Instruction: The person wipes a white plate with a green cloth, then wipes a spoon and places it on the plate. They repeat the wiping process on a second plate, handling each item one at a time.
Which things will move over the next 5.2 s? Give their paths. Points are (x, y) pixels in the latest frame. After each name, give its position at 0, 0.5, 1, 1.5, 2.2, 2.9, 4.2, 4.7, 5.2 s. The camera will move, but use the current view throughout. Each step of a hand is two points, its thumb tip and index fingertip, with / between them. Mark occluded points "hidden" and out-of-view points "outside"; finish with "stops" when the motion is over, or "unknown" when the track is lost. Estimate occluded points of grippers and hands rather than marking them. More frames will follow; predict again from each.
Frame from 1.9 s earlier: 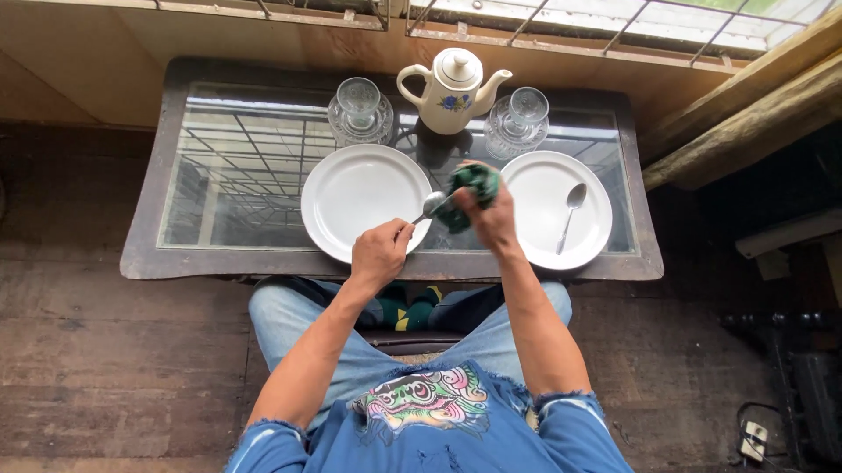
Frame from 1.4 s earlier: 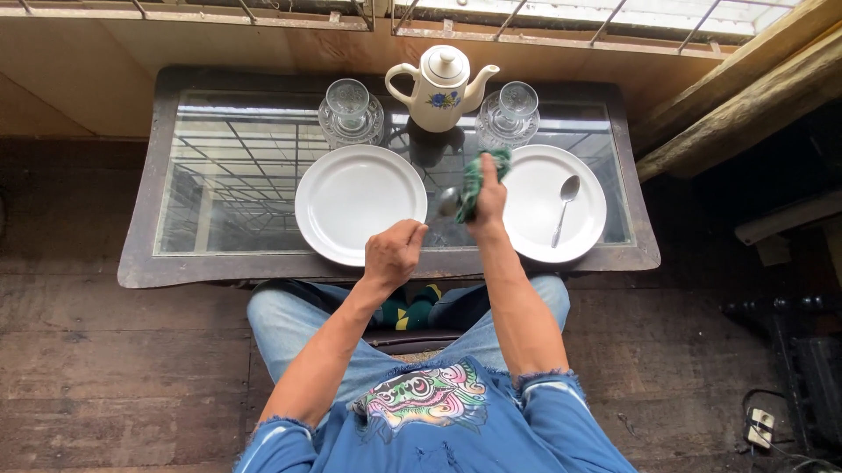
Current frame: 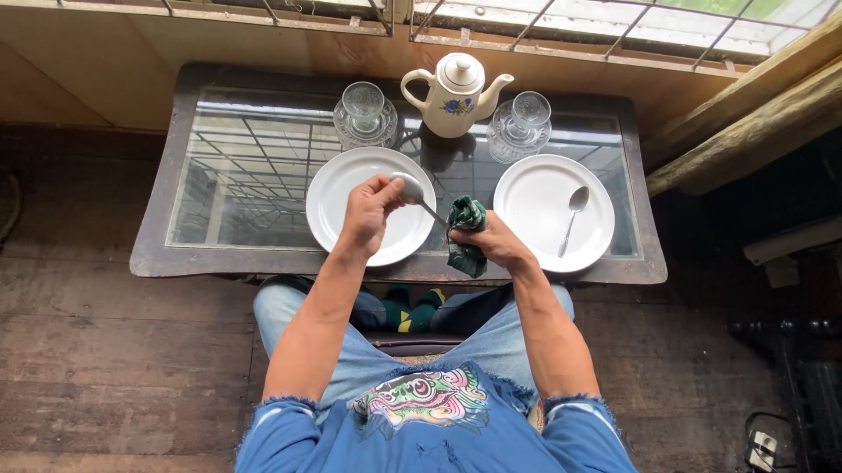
green checked cloth: (467, 234) (429, 249) (421, 251) (444, 246) (430, 236) (409, 233) (444, 224) (452, 229) (574, 241)
metal spoon: (428, 206) (397, 212) (362, 190) (340, 204) (342, 206) (318, 203) (303, 210) stops
white plate: (370, 206) (370, 206) (370, 206) (370, 206) (370, 204) (348, 202) stops
left hand: (403, 180)/(405, 187) (374, 191)/(378, 196) (364, 205)/(366, 202) (336, 217)/(332, 216) (336, 218)/(330, 218) (312, 212)/(306, 214) (352, 220)/(344, 213) (382, 222)/(377, 214) (455, 222)/(452, 214)
right hand: (444, 235)/(456, 233) (405, 248)/(416, 243) (401, 246)/(396, 236) (429, 232)/(435, 234) (411, 222)/(421, 224) (391, 218)/(401, 221) (445, 238)/(453, 213) (455, 242)/(460, 204) (573, 228)/(587, 223)

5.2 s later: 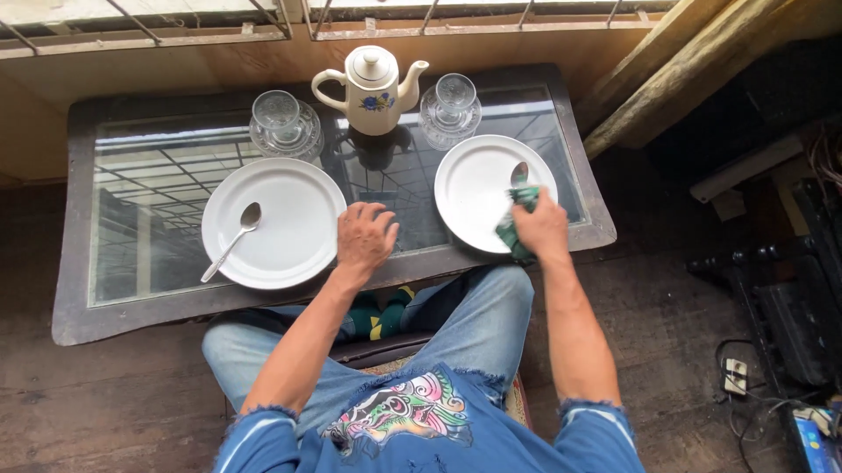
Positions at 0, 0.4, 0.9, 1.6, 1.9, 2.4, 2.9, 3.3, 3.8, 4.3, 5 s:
green checked cloth: (517, 221) (551, 225) (517, 231) (492, 237) (493, 237) (493, 237) (493, 237) (491, 237) (491, 236) (496, 233) (446, 190)
metal spoon: (518, 179) (518, 179) (518, 179) (453, 205) (454, 211) (376, 169) (348, 175) (352, 173) (350, 175) (340, 175) (340, 175)
white plate: (495, 193) (494, 195) (459, 196) (431, 201) (431, 200) (432, 201) (432, 201) (432, 201) (432, 201) (434, 199) (403, 217)
left hand: (395, 224)/(390, 217) (493, 230)/(486, 223) (456, 228)/(447, 223) (433, 226)/(427, 224) (429, 228)/(430, 229) (382, 200)/(379, 191) (356, 200)/(350, 190) (351, 205)/(357, 204) (358, 205)/(359, 209) (383, 215)/(368, 199) (349, 218)/(358, 197)
right hand: (513, 208)/(527, 200) (547, 208)/(564, 204) (510, 218)/(525, 207) (483, 226)/(500, 214) (480, 226)/(499, 214) (481, 225)/(500, 214) (481, 224)/(499, 215) (481, 223)/(499, 215) (481, 223)/(498, 213) (488, 220)/(497, 213) (461, 162)/(481, 143)

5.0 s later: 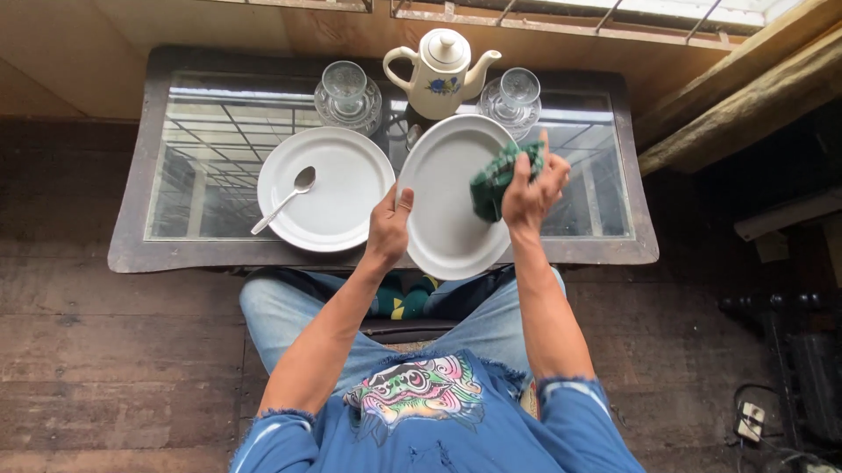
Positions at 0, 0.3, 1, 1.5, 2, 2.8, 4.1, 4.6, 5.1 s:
green checked cloth: (501, 179) (425, 190) (435, 170) (550, 185) (414, 199) (455, 221) (405, 164) (449, 167) (513, 172)
white plate: (459, 197) (469, 191) (465, 209) (430, 181) (440, 187) (440, 180) (450, 219) (450, 242) (460, 202)
left hand: (410, 188)/(419, 171) (410, 184)/(415, 162) (424, 203)/(420, 178) (380, 195)/(368, 165) (386, 189)/(382, 162) (383, 179)/(386, 150) (406, 207)/(418, 191) (420, 233)/(432, 193) (423, 234)/(419, 194)
right hand: (523, 153)/(544, 138) (417, 190)/(428, 171) (437, 164)/(440, 133) (564, 159)/(579, 145) (407, 207)/(415, 183) (457, 228)/(457, 207) (391, 173)/(396, 146) (443, 166)/(449, 146) (510, 158)/(530, 158)

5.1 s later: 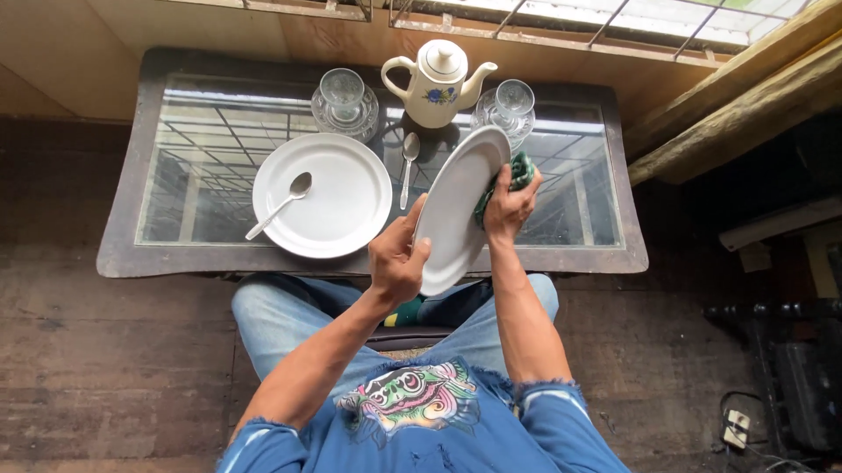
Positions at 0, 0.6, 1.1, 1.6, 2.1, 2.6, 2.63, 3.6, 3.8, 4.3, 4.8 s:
green checked cloth: (510, 181) (502, 173) (428, 173) (494, 198) (503, 156) (407, 180) (414, 163) (413, 220) (457, 198) (427, 235) (526, 133)
white plate: (459, 210) (457, 237) (466, 238) (458, 197) (460, 225) (464, 225) (461, 222) (418, 170) (425, 187) (441, 166) (440, 176)
left hand: (423, 241)/(420, 202) (411, 226)/(412, 223) (416, 241)/(415, 248) (419, 235)/(416, 205) (417, 225)/(422, 211) (413, 231)/(420, 231) (411, 232)/(417, 232) (366, 177)/(375, 169) (379, 198)/(388, 197) (387, 180)/(397, 192) (376, 169)/(403, 182)
right hand: (508, 167)/(527, 167) (480, 177)/(498, 148) (418, 178)/(423, 150) (514, 168)/(517, 178) (479, 149)/(507, 132) (393, 190)/(401, 155) (405, 174)/(415, 143) (397, 239)/(394, 201) (454, 203)/(462, 168) (418, 251)/(422, 230) (515, 129)/(539, 116)

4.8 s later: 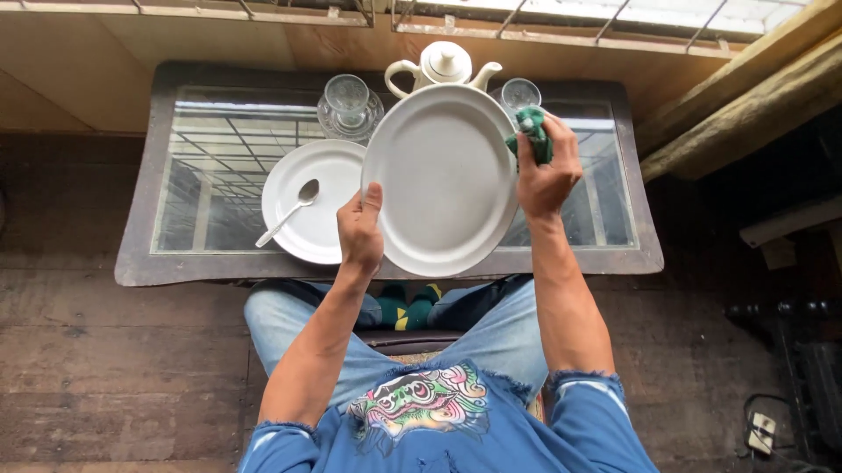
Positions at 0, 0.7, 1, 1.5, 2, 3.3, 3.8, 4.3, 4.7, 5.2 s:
green checked cloth: (529, 134) (405, 212) (439, 151) (420, 180) (427, 181) (505, 141) (519, 203) (504, 206) (523, 195) (484, 206)
white plate: (441, 180) (446, 186) (458, 197) (456, 207) (454, 202) (434, 162) (408, 167) (409, 172) (416, 169) (410, 154)
left hand: (375, 175)/(404, 187) (377, 187)/(401, 211) (398, 199)/(412, 224) (397, 199)/(406, 229) (397, 205)/(406, 231) (367, 164)/(389, 177) (337, 170)/(361, 172) (337, 177)/(359, 180) (348, 185)/(363, 184) (338, 174)/(354, 166)
right hand: (517, 130)/(541, 116) (401, 232)/(394, 206) (442, 161)/(440, 139) (423, 188)/(418, 170) (426, 179)/(426, 167) (499, 141)/(509, 122) (516, 209)/(521, 200) (502, 215)/(506, 198) (520, 193)/(527, 178) (484, 212)/(478, 200)

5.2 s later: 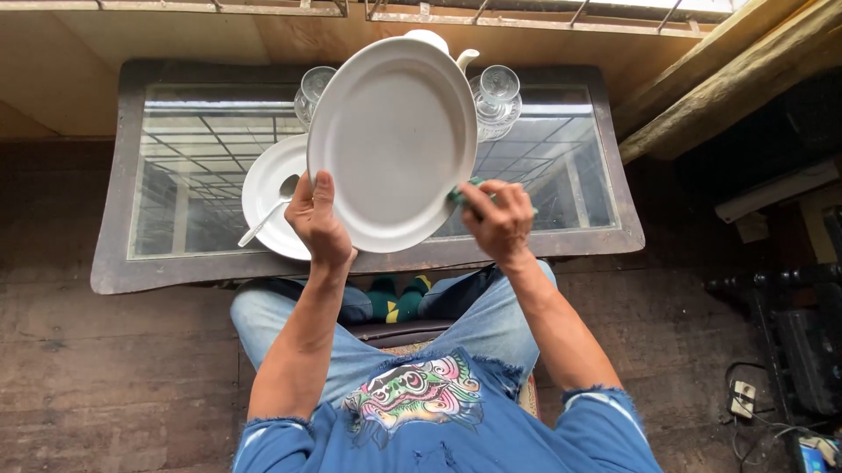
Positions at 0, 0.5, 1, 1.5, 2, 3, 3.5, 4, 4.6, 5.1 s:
green checked cloth: (468, 194) (464, 187) (395, 173) (489, 142) (487, 226) (514, 206) (532, 197) (558, 183) (554, 202) (423, 195)
white plate: (392, 145) (379, 132) (427, 168) (396, 166) (369, 150) (414, 187) (456, 216) (461, 197) (428, 211) (437, 242)
left hand: (320, 168)/(335, 159) (308, 163)/(327, 158) (363, 185)/(374, 183) (333, 186)/(339, 172) (291, 179)/(302, 164) (350, 203)/(356, 185) (450, 270)/(452, 243) (354, 219)/(359, 207) (390, 221)/(364, 200) (435, 234)/(411, 211)
right hand: (469, 201)/(462, 188) (463, 195)/(453, 182) (397, 180)/(390, 164) (486, 131)/(492, 115) (481, 205)/(486, 199) (535, 188)/(532, 190) (560, 161)/(501, 158) (542, 199)/(524, 180) (599, 191)/(567, 171) (392, 235)/(407, 171)

